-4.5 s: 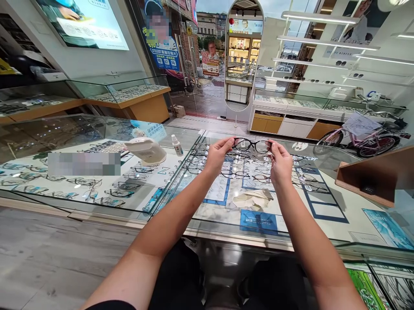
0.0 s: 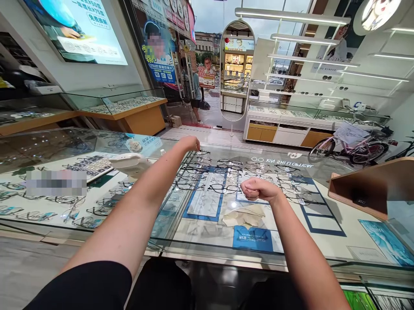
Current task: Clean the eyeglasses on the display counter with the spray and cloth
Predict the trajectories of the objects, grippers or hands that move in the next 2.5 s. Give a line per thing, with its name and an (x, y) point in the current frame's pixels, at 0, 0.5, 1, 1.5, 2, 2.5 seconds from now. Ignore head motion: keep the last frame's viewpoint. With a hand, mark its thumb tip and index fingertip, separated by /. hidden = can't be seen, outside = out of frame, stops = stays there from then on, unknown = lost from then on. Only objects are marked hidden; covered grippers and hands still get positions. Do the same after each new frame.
left hand: (198, 153)/(198, 150) (198, 153)/(198, 149) (193, 161)/(194, 161) (149, 234)/(156, 225) (125, 234)/(133, 224) (120, 238)/(132, 225)
right hand: (245, 187)/(250, 195) (245, 188)/(250, 196) (246, 189)/(251, 193) (232, 202)/(244, 202) (235, 223)/(236, 211) (230, 225)/(225, 222)

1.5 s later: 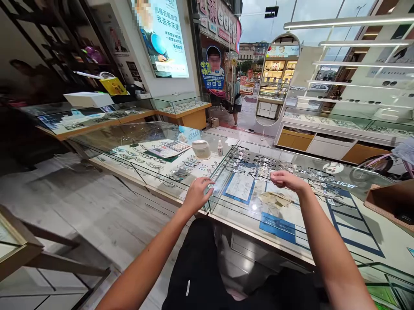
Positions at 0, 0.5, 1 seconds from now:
left hand: (213, 188)/(215, 185) (200, 185)/(202, 181) (196, 187)/(200, 182)
right hand: (270, 178)/(277, 183) (267, 199)/(268, 192) (263, 199)/(259, 197)

